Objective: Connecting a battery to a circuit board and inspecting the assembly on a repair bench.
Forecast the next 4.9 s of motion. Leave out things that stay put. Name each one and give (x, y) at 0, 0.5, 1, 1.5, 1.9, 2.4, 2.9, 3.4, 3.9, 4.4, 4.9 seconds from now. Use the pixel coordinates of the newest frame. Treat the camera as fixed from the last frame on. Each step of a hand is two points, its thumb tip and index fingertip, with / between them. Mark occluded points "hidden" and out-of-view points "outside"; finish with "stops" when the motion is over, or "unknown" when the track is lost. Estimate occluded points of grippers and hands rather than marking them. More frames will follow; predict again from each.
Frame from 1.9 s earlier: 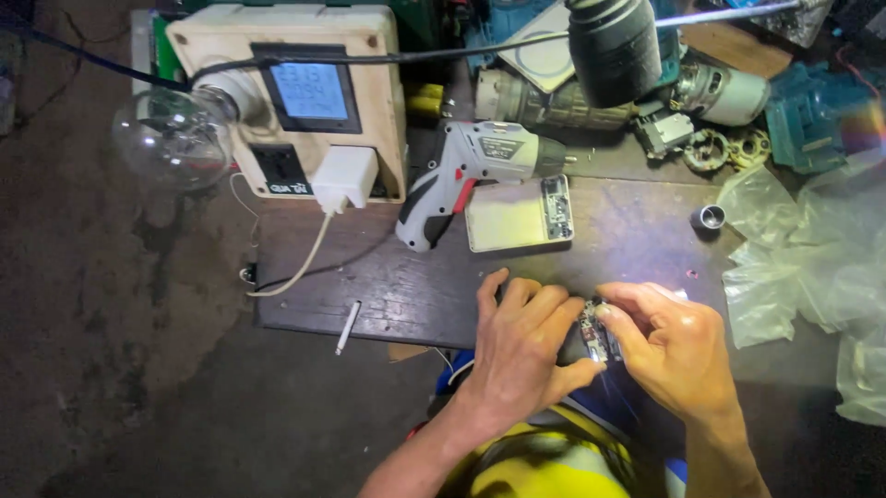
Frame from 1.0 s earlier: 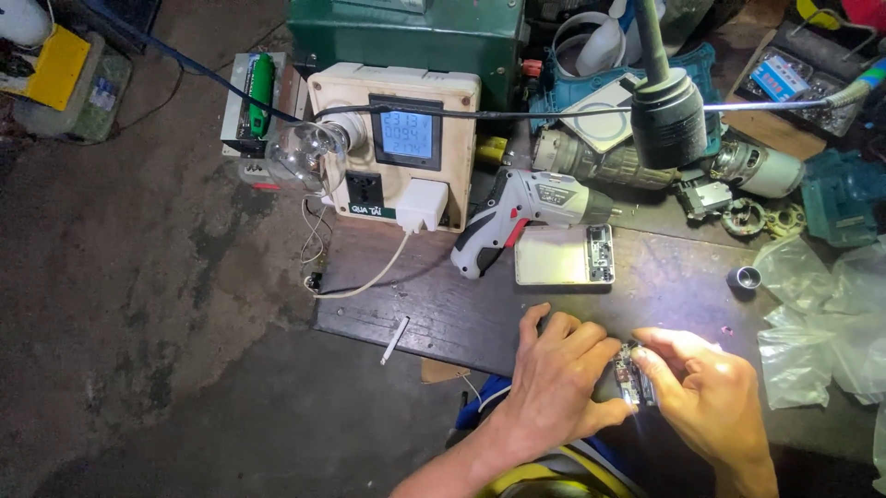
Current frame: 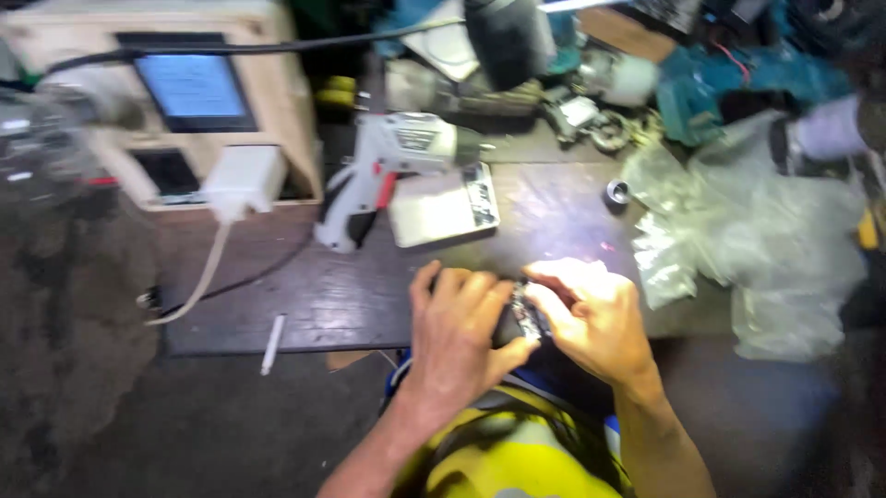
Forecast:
left hand: (532, 347)/(510, 289) (541, 339)/(511, 280) (543, 333)/(505, 289) (539, 331)/(504, 291) (538, 331)/(503, 289) (534, 330)/(504, 289) (534, 328)/(503, 289) (535, 331)/(503, 289) (531, 329)/(504, 289) stops

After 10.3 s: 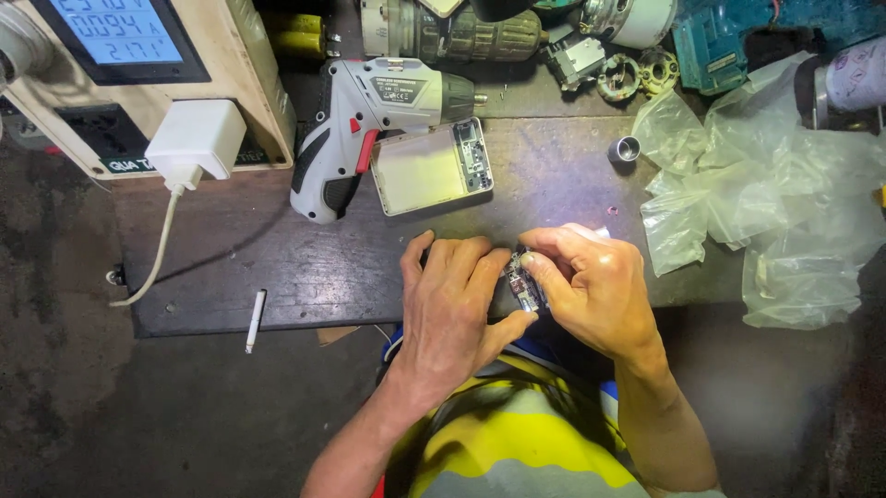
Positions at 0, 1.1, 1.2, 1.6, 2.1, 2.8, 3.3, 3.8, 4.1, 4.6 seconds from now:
left hand: (529, 313)/(506, 257) (530, 318)/(506, 261) (527, 317)/(506, 260) (525, 312)/(507, 259) (527, 309)/(507, 257) (526, 325)/(500, 260) (552, 432)/(520, 392) (476, 386)/(462, 383) (491, 380)/(475, 374) (491, 376)/(476, 367)

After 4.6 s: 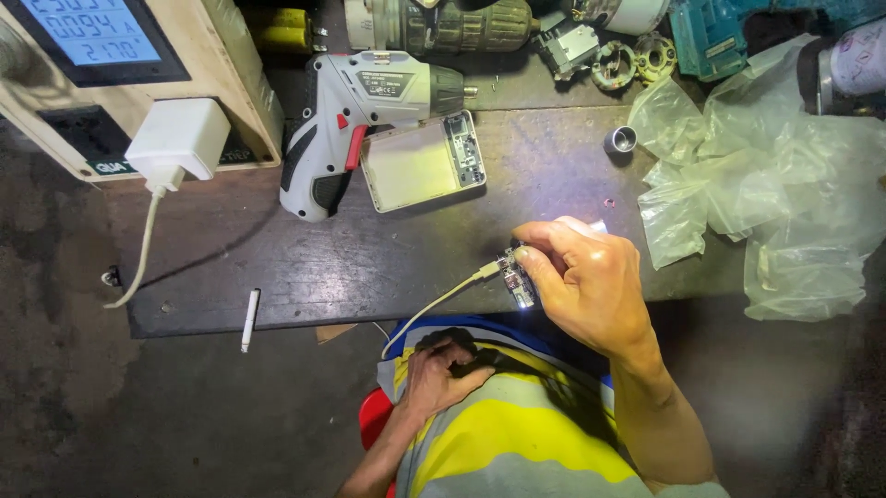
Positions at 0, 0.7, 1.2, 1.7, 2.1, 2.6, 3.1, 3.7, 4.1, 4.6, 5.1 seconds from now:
small circuit board with silver pouch battery: (518, 279) (522, 276) (522, 276) (521, 276) (520, 277) (518, 280) (517, 280) (533, 278) (547, 274) stops
tiny metal component: hidden hidden hidden hidden hidden hidden hidden hidden hidden (560, 412) (547, 396)
left hand: (489, 369)/(474, 360) (489, 371)/(469, 364) (491, 372)/(470, 364) (491, 373)/(469, 362) (492, 373)/(470, 364) (491, 371)/(470, 363) (492, 371)/(472, 362) (498, 384)/(487, 374) (545, 397)/(538, 356) (548, 423)/(563, 407) (513, 414)/(528, 403)
right hand: (523, 248)/(517, 241) (525, 251)/(519, 234) (525, 252)/(520, 235) (524, 252)/(519, 234) (523, 252)/(520, 233) (522, 252)/(518, 234) (520, 252)/(516, 235) (556, 263)/(546, 250) (551, 384)/(544, 358) (562, 417)/(585, 391) (529, 400)/(543, 379)

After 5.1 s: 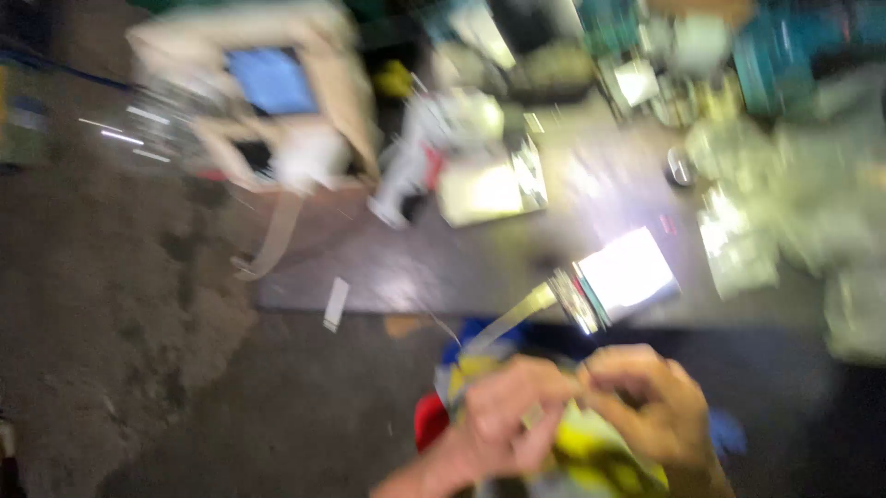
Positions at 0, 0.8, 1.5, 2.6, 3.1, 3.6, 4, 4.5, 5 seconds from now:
small circuit board with silver pouch battery: (602, 286) (602, 286) (602, 286) (602, 286) (602, 286) (602, 286) (602, 286) (588, 293) (584, 295)
tiny metal component: (595, 390) (577, 368) (588, 363) (587, 368) (577, 357) (586, 363) (615, 305) (595, 279) hidden
left hand: (559, 396)/(574, 388) (566, 372)/(569, 370) (581, 372)/(580, 368) (580, 364)/(581, 369) (567, 358)/(568, 362) (580, 358)/(580, 359) (556, 316)/(548, 296) (599, 325)/(549, 276) (592, 312)/(554, 271)
right hand: (580, 400)/(595, 381) (583, 372)/(580, 360) (591, 368)/(590, 359) (585, 384)/(590, 358) (585, 377)/(581, 353) (598, 386)/(592, 360) (611, 318)/(616, 299) (597, 289)/(591, 267) (594, 284)/(587, 269)

